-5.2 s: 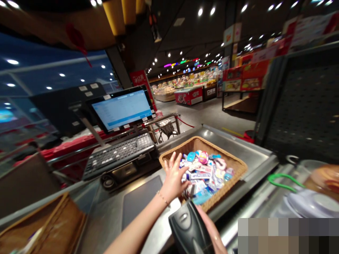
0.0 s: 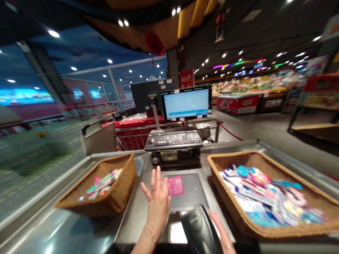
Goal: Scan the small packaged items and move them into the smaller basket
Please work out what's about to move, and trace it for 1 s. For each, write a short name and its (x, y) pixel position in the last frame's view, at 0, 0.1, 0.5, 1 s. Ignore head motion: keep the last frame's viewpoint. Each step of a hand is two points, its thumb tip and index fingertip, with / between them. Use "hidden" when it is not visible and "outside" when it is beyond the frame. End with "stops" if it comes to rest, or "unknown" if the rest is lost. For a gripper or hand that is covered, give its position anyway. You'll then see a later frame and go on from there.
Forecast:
black handheld barcode scanner: hidden (195, 228) (186, 227) (180, 229)
small pink flat packet: (175, 186) (172, 186) (163, 189) (158, 192)
left hand: (168, 193)/(167, 178) (164, 194)/(163, 179) (156, 197)/(154, 183) (150, 201)/(148, 186)

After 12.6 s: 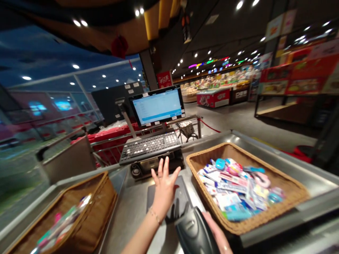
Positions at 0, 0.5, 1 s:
black handheld barcode scanner: hidden (212, 230) (219, 232)
left hand: (172, 184)/(179, 168) (198, 179)/(206, 165) (227, 193)/(231, 186)

